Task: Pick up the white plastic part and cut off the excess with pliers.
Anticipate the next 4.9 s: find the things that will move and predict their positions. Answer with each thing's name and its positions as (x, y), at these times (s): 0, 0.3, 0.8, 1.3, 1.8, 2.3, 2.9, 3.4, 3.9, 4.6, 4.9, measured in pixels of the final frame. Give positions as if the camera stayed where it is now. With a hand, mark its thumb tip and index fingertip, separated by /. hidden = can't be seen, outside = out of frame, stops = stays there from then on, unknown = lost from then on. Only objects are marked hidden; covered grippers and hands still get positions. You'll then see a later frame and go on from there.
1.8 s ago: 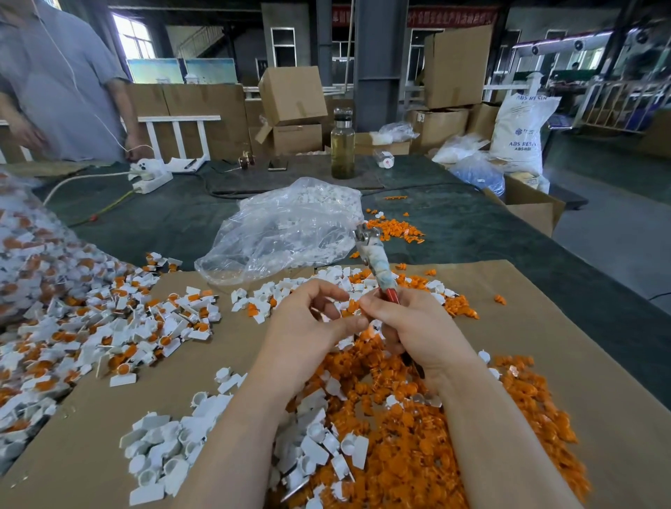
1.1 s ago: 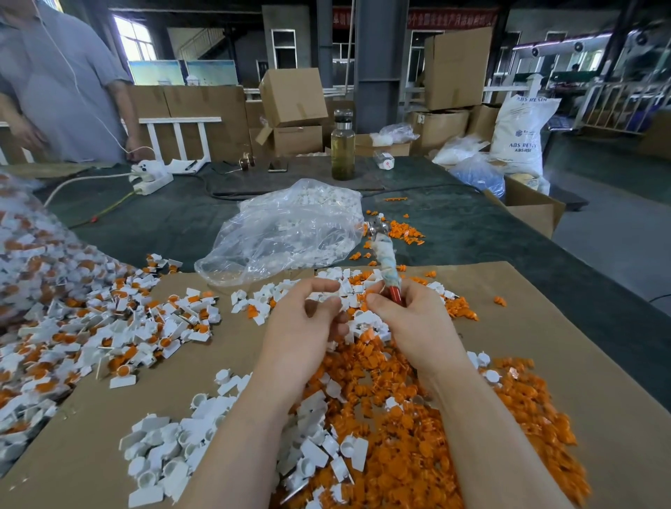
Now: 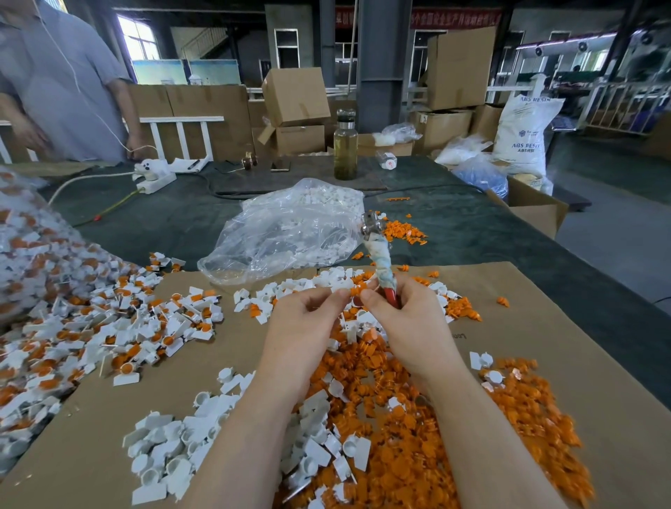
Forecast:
pliers with taped red handles: (381, 258) (381, 258) (375, 260) (378, 258) (369, 264) (368, 264) (363, 279) (350, 298) (339, 302) (366, 304) (358, 320)
small white plastic part: (344, 288) (342, 290) (333, 292) (339, 291) (343, 287) (347, 289) (318, 278) (310, 273) (301, 278) hidden hidden
left hand: (348, 283)/(348, 306) (346, 292)/(342, 287) (340, 294)/(333, 297) (343, 292)/(336, 292) (348, 293)/(345, 289) (351, 292)/(348, 287) (319, 279)/(319, 280) (314, 276)/(314, 274) (307, 281)/(308, 281) (181, 315)/(190, 306) (306, 310)/(302, 309)
right hand: (361, 285)/(363, 294) (361, 285)/(364, 298) (359, 285)/(365, 301) (360, 282)/(367, 289) (354, 291)/(361, 289) (355, 293)/(361, 289) (352, 325)/(350, 316) (350, 351)/(340, 336) (357, 344)/(344, 347) (371, 329)/(384, 337) (363, 342)/(375, 340)

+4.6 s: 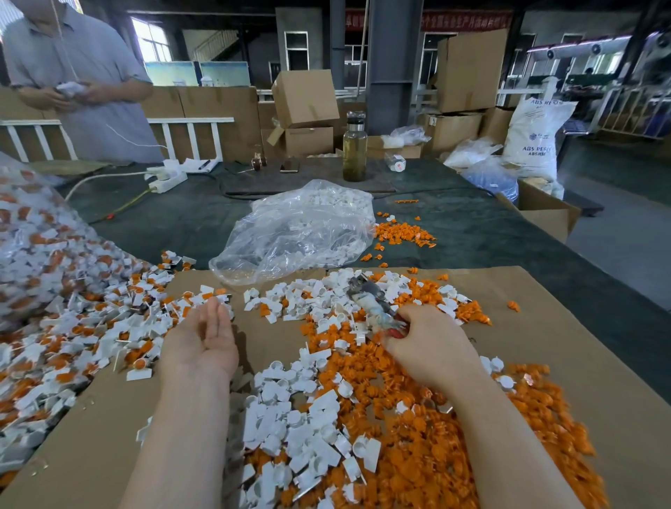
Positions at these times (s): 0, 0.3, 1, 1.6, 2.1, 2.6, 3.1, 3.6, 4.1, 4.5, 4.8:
pliers with taped red handles: (375, 305) (367, 321) (364, 320) (382, 278) (390, 270) (383, 266) (386, 266) (373, 269) (367, 294) (378, 268) (383, 265)
small white plastic part: hidden hidden hidden (326, 303) (334, 299) (348, 297) (355, 291) (347, 291) (326, 279) (350, 292) (353, 291)
left hand: (193, 312)/(202, 303) (316, 309)/(312, 308) (345, 324)/(339, 340) (332, 308)/(327, 302) (346, 306)/(336, 295) (354, 297)/(348, 298) (360, 293)/(357, 293) (349, 287)/(346, 294) (327, 280)/(326, 283) (351, 288)/(348, 294) (356, 288)/(352, 295)
right hand: (381, 330)/(394, 339) (372, 343)/(384, 341) (373, 343)/(381, 338) (373, 318)/(371, 300) (368, 299)/(373, 300) (364, 287)/(372, 291) (365, 287)/(375, 288) (360, 301)/(361, 301) (355, 334)/(359, 329) (360, 289)/(368, 298) (362, 287)/(368, 297)

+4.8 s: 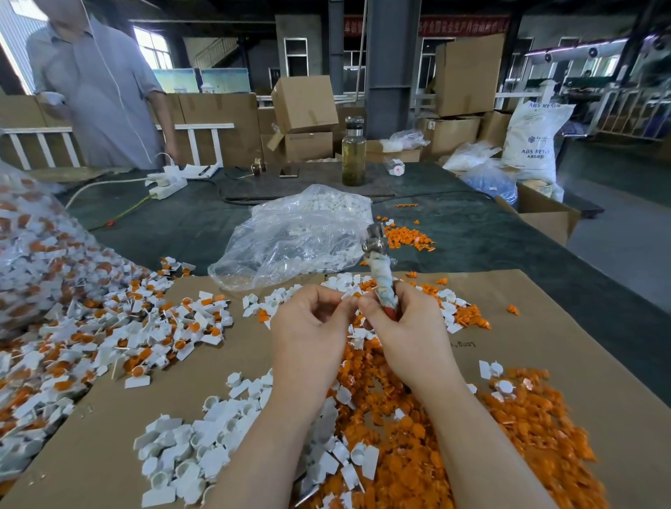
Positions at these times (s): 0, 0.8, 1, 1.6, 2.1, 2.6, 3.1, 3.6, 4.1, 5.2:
pliers with taped red handles: (381, 271) (357, 308) (352, 308) (377, 299) (369, 318) (365, 331) (364, 331) (377, 298) (380, 275) (376, 273)
small white plastic part: (351, 297) (320, 285) (316, 285) (239, 306) hidden hidden hidden hidden hidden hidden
small white plastic part: hidden hidden hidden hidden hidden (322, 361) (328, 361) (334, 318) (345, 307) (358, 310)
left hand: (354, 294)/(350, 301) (323, 287)/(323, 289) (320, 287)/(320, 289) (237, 306)/(244, 303) (148, 325)/(156, 312) (327, 366)/(325, 349) (326, 368)/(326, 359) (342, 323)/(341, 314) (355, 313)/(347, 307) (364, 310)/(370, 308)
right hand: (360, 293)/(366, 303) (352, 349)/(350, 345) (359, 350)/(348, 350) (373, 327)/(377, 329) (375, 344)/(388, 348) (377, 352)/(381, 344) (383, 352)/(391, 350) (364, 316)/(383, 329) (358, 305)/(360, 301) (366, 308)/(372, 284)

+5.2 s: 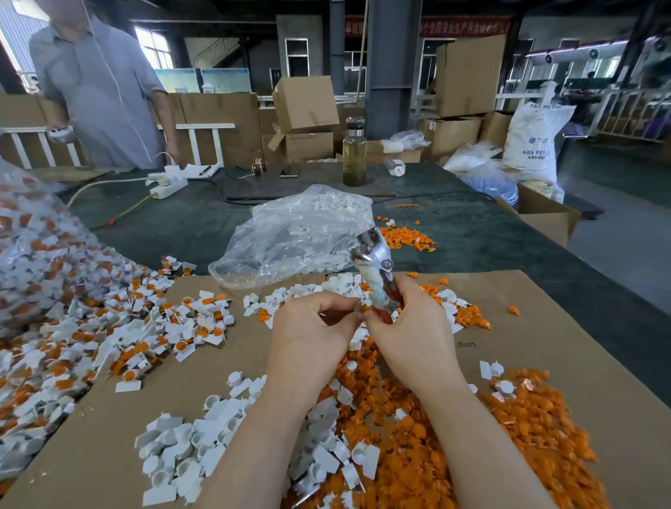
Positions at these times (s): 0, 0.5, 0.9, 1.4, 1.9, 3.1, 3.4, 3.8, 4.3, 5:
pliers with taped red handles: (376, 273) (369, 281) (368, 297) (353, 308) (348, 308) (350, 340) (351, 341) (352, 332) (370, 304) (348, 350)
small white plastic part: (359, 310) (339, 299) (321, 285) (316, 283) (313, 282) hidden hidden hidden hidden hidden
small white plastic part: hidden hidden hidden hidden hidden hidden hidden hidden (316, 307) (298, 292)
left hand: (365, 309)/(371, 308) (344, 297)/(341, 296) (324, 289)/(320, 284) (323, 288)/(319, 284) (319, 287)/(317, 283) (295, 321)/(285, 318) (318, 373)/(307, 352) (299, 340)/(306, 344) (327, 305)/(330, 293) (305, 293)/(302, 287)
right hand: (366, 307)/(373, 283) (361, 312)/(361, 304) (364, 337)/(361, 327) (355, 343)/(352, 342) (354, 340)/(349, 345) (357, 360)/(366, 352) (351, 366)/(363, 349) (361, 353)/(364, 340) (371, 324)/(381, 328) (361, 364)/(355, 353)

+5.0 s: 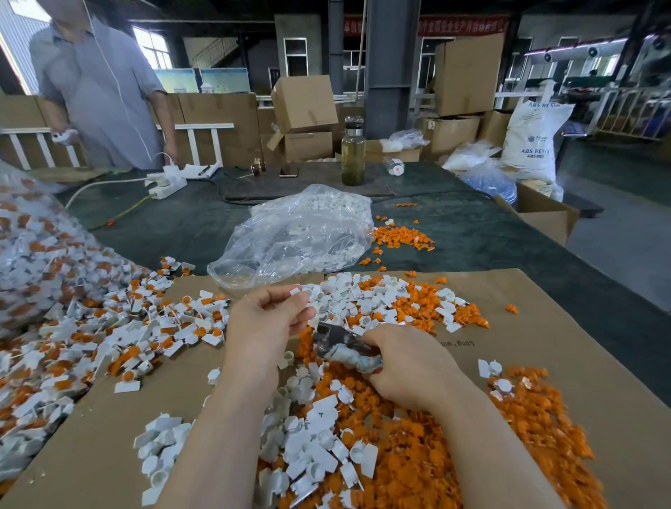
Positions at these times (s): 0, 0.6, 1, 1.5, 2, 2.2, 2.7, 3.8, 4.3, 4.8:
pliers with taped red handles: (347, 349) (350, 333) (395, 270) (385, 270) (381, 270) (381, 271) (372, 275) (357, 306) (355, 308) (378, 298)
small white plastic part: (297, 292) (298, 293) (333, 297) (349, 292) (352, 289) (352, 292) (350, 294) (321, 283) (313, 286) hidden
left hand: (304, 292)/(301, 287) (306, 294)/(300, 289) (340, 302)/(335, 298) (356, 297)/(354, 292) (356, 289)/(357, 287) (357, 292)/(360, 287) (356, 294)/(355, 291) (325, 284)/(324, 280) (313, 289)/(313, 283) (173, 329)/(184, 319)
right hand: (359, 364)/(354, 352) (361, 347)/(363, 334) (370, 290)/(371, 288) (365, 291)/(375, 287) (360, 293)/(371, 288) (361, 293)/(371, 290) (358, 299)/(366, 298) (353, 340)/(350, 340) (358, 339)/(358, 339) (374, 322)/(386, 329)

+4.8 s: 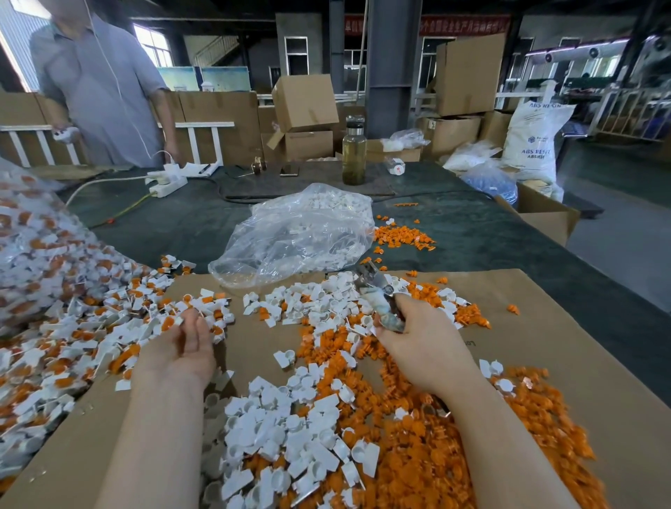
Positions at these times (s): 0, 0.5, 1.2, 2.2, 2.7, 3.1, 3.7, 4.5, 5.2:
pliers with taped red handles: (380, 297) (367, 299) (344, 298) (379, 305) (369, 312) (381, 296) (387, 270) (373, 261) (371, 262)
small white plastic part: hidden hidden hidden hidden (327, 331) (324, 315) (338, 302) (351, 296) (353, 291)
left hand: (173, 327)/(185, 317) (327, 301)/(322, 291) (359, 287)/(342, 287) (345, 371)/(324, 332) (334, 333)/(328, 334) (336, 318)/(326, 308) (348, 306)/(337, 304) (356, 299)/(352, 297) (359, 291)/(354, 293)
right hand: (376, 321)/(387, 328) (367, 326)/(378, 328) (353, 328)/(346, 304) (384, 328)/(394, 333) (383, 334)/(395, 334) (387, 318)/(393, 331) (381, 298)/(383, 313) (363, 291)/(371, 286) (363, 293)/(367, 296)

